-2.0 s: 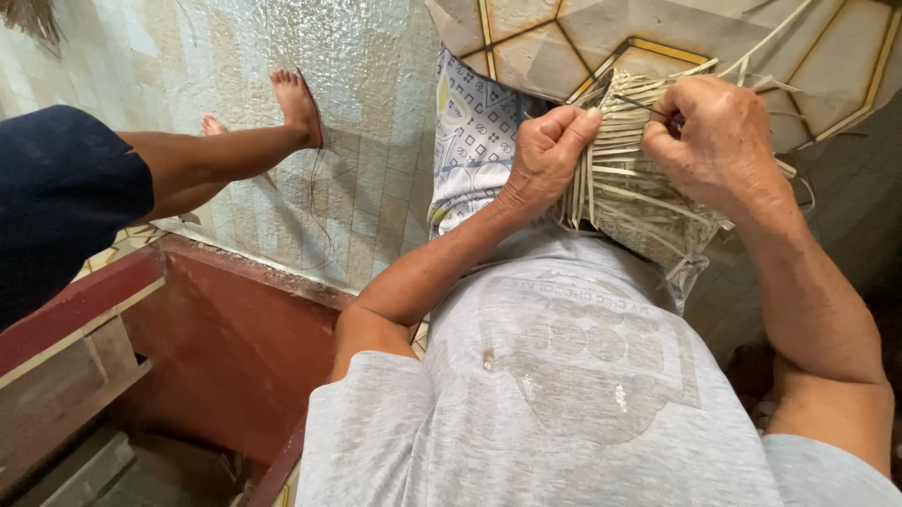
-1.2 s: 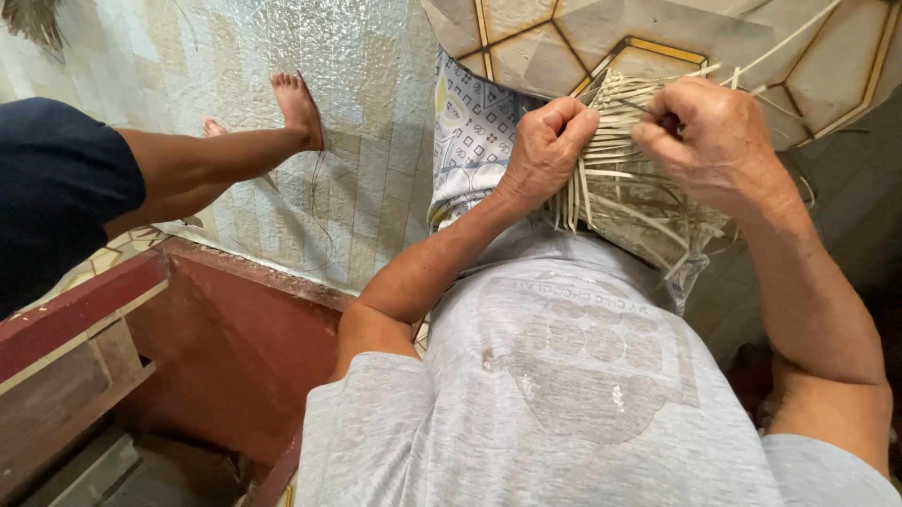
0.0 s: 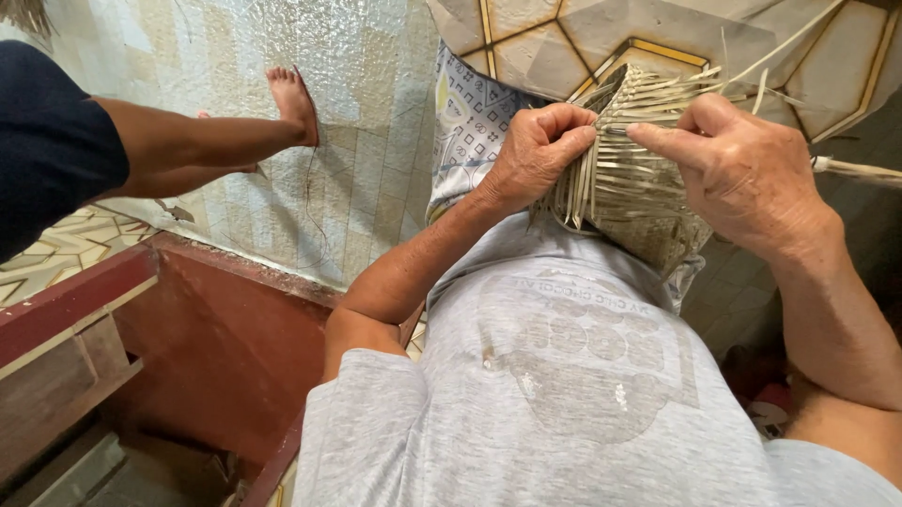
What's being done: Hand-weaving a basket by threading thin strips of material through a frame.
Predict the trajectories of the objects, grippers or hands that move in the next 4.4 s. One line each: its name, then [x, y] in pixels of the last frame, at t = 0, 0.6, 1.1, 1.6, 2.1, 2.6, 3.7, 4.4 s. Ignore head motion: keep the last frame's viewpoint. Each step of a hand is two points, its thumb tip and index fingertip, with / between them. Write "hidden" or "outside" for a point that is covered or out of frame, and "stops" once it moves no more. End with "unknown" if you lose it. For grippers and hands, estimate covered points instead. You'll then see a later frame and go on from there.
woven straw basket: [637, 169] [639, 171] [642, 171] [640, 172] [642, 172] [638, 174] [658, 171] [650, 171]
metal weaving tool with wooden handle: [768, 155] [773, 151] [755, 131] [741, 135] [745, 137] [736, 121] [705, 117] [739, 102]
left hand: [594, 131]/[606, 132] [597, 133]/[605, 138] [598, 135]/[614, 133] [596, 144]/[612, 122] [613, 146]/[610, 141] [612, 133]/[607, 87] [610, 116]/[602, 82] [603, 100]/[603, 92]
right hand: [699, 148]/[634, 133] [693, 151]/[635, 142] [664, 131]/[631, 131] [660, 128]/[622, 130] [661, 127]/[629, 125] [621, 101]/[642, 46] [762, 0]/[739, 10] [622, 88]/[605, 95]

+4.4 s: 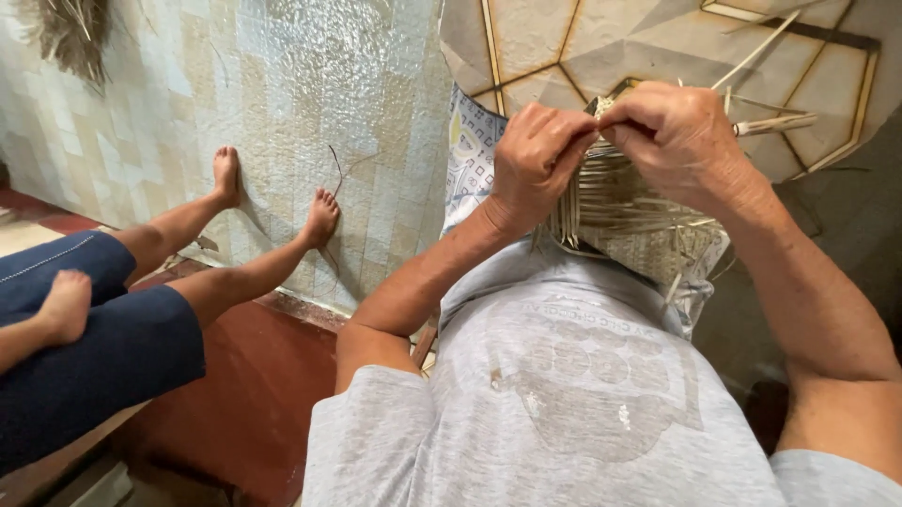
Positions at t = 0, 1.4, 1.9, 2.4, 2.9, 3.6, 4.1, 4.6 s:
metal weaving tool with wooden handle: [716, 132] [713, 145] [721, 146] [725, 145] [735, 146] [702, 151] [683, 162] [677, 166]
left hand: [595, 131]/[594, 125] [565, 156]/[560, 157] [573, 156]/[563, 158] [574, 155]/[562, 157] [577, 154]/[568, 158] [599, 155]/[585, 134] [612, 162]/[597, 166] [617, 167]/[603, 170]
right hand: [613, 121]/[598, 127] [658, 148]/[607, 153] [658, 149]/[608, 152] [683, 161]/[611, 154] [682, 150]/[614, 151] [644, 154]/[642, 135] [647, 158]/[650, 147] [625, 165]/[628, 162]

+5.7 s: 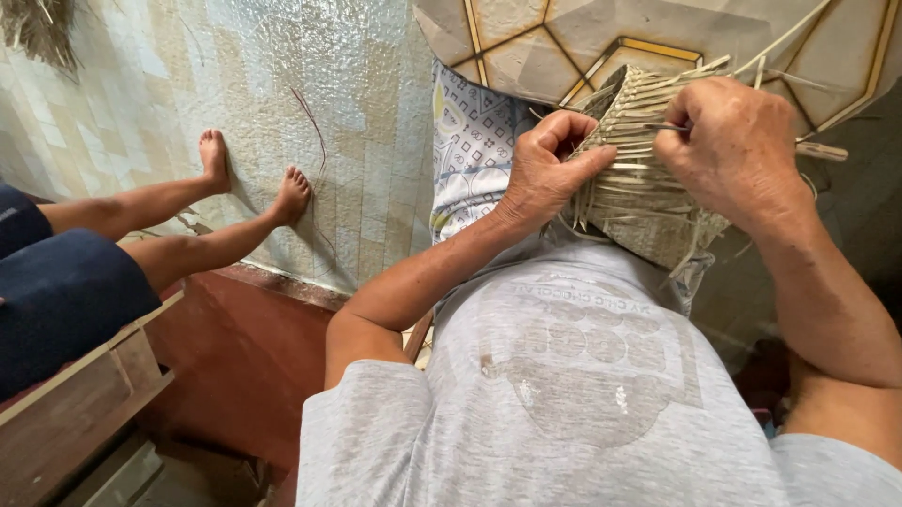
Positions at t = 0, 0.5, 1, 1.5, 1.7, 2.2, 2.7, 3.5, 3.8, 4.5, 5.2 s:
metal weaving tool with wooden handle: [740, 138] [768, 136] [763, 135] [801, 137] [772, 140] [787, 130] [773, 150] [771, 153] [769, 151] [756, 136] [733, 130]
left hand: [611, 150]/[599, 143] [604, 143]/[600, 142] [586, 109]/[596, 139] [582, 102]/[600, 132] [578, 108]/[593, 131] [575, 110]/[592, 124] [595, 132]/[602, 130] [592, 132]/[601, 139] [592, 131]/[600, 135] [596, 134]/[604, 138] [588, 158]/[610, 134]
right hand: [674, 131]/[680, 132] [701, 123]/[706, 127] [698, 125]/[705, 127] [690, 115]/[715, 125] [658, 147]/[674, 119] [688, 120]/[659, 112] [682, 132]/[630, 131] [687, 135]/[628, 131] [693, 137]/[631, 133] [663, 126]/[623, 130] [641, 130]/[618, 129]

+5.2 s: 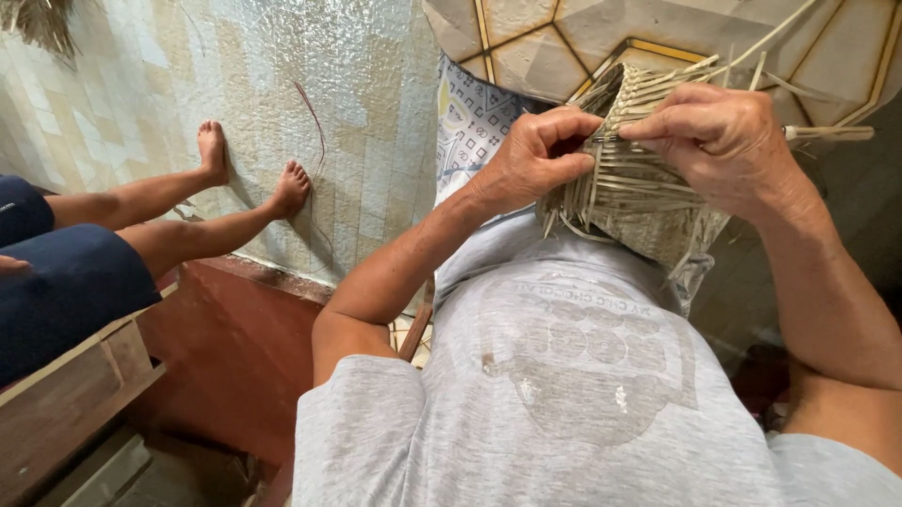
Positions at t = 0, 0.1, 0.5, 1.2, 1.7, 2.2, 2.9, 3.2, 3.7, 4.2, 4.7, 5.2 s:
metal weaving tool with wooden handle: [740, 135] [739, 135] [743, 138] [744, 127] [706, 135] [735, 127] [731, 118] [734, 126] [742, 131] [754, 132] [730, 130] [692, 151]
left hand: [594, 159]/[617, 136] [589, 161]/[611, 142] [604, 146]/[603, 136] [608, 128]/[609, 77] [611, 139]/[603, 93] [607, 132]/[599, 92] [575, 125]/[561, 128] [572, 131]/[564, 138] [578, 139]/[571, 147] [580, 140]/[573, 146] [604, 137]/[592, 118] [613, 142]/[592, 146]
right hand: [648, 132]/[625, 130] [639, 134]/[622, 134] [639, 134]/[619, 131] [627, 109]/[619, 117] [760, 6]/[752, 23] [639, 96]/[637, 103] [654, 112]/[639, 113] [652, 117]/[629, 120] [674, 129]/[624, 130] [684, 128]/[626, 133] [663, 129]/[660, 121] [619, 149]/[626, 144]

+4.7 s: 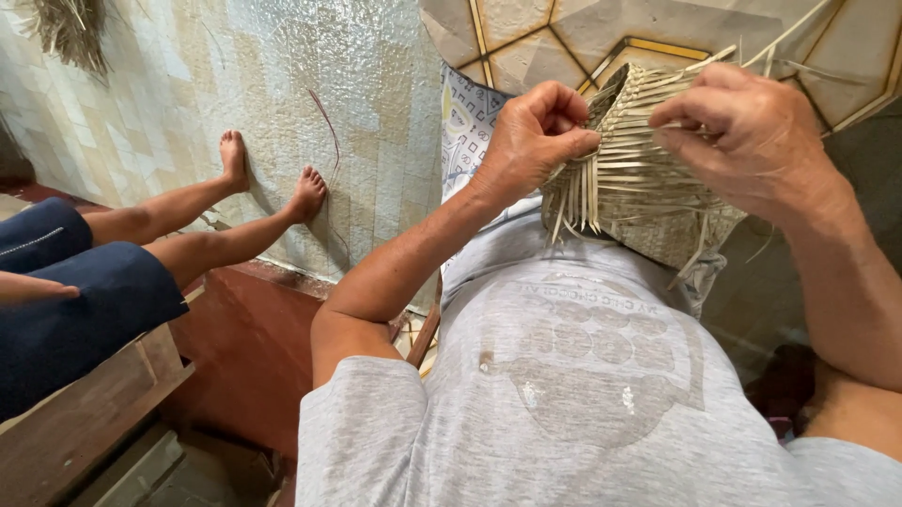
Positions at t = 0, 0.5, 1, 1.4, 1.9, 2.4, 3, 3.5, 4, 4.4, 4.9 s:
metal weaving tool with wooden handle: [726, 128] [688, 150] [705, 149] [764, 140] [779, 132] [783, 135] [784, 139] [759, 143] [758, 150] [756, 151] [745, 137]
left hand: [599, 139]/[585, 120] [607, 143]/[587, 148] [607, 163]/[599, 145] [599, 150]/[595, 146] [599, 147]/[594, 150] [603, 124]/[599, 146] [583, 124]/[593, 140] [594, 134]/[601, 135] [592, 136]/[598, 138] [594, 136]/[600, 141] [595, 136]/[602, 134]
right hand: [658, 128]/[655, 121] [614, 150]/[622, 144] [631, 129]/[634, 139] [688, 117]/[692, 125] [708, 115]/[710, 130] [704, 112]/[701, 120] [679, 132]/[643, 125] [680, 134]/[626, 138] [691, 149]/[624, 141] [688, 144]/[623, 138] [654, 128]/[623, 130]

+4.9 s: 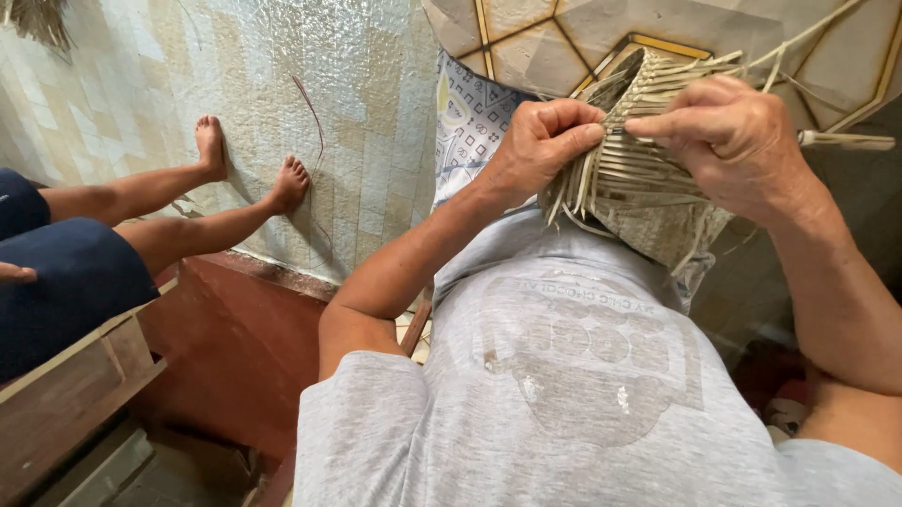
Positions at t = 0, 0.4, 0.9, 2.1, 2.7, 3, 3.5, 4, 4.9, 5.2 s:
metal weaving tool with wooden handle: [754, 137] [747, 131] [745, 132] [743, 129] [737, 125] [742, 127] [730, 123] [732, 130] [766, 133] [748, 154]
left hand: [603, 132]/[610, 130] [602, 138]/[615, 131] [611, 159]/[602, 98] [606, 129]/[603, 87] [598, 129]/[595, 92] [608, 109]/[597, 105] [573, 136]/[564, 140] [583, 142]/[569, 147] [587, 141]/[574, 150] [604, 130]/[588, 137]
right hand: [662, 125]/[631, 126] [642, 128]/[625, 131] [637, 132]/[625, 127] [619, 105]/[616, 119] [627, 104]/[627, 104] [611, 104]/[612, 108] [650, 131]/[650, 120] [665, 129]/[631, 132] [704, 138]/[634, 135] [650, 139]/[655, 122]

